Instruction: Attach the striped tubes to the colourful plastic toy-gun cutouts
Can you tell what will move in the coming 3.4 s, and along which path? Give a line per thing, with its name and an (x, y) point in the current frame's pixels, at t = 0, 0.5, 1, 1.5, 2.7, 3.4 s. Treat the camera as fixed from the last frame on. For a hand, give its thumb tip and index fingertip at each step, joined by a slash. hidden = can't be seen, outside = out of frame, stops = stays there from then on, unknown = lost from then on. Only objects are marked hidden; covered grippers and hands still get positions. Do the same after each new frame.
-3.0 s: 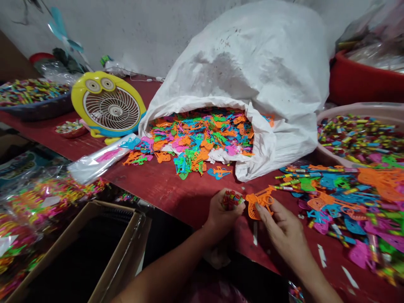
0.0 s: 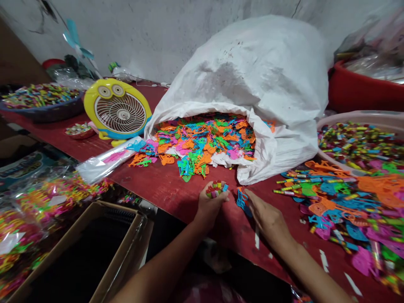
bunch of striped tubes: (217, 189) (224, 196) (226, 198) (226, 200) (212, 186) (206, 188)
blue plastic toy-gun cutout with orange detail: (243, 201) (260, 199) (254, 197) (251, 198) hidden hidden
left hand: (231, 191)/(224, 187) (239, 198)/(232, 194) (241, 201)/(235, 196) (238, 201)/(234, 198) (225, 186)/(223, 182) (218, 186)/(212, 185)
right hand: (249, 209)/(242, 193) (257, 201)/(258, 205) (251, 198)/(252, 204) (249, 198)/(251, 207) (275, 169)/(274, 162) (226, 166)/(221, 161)

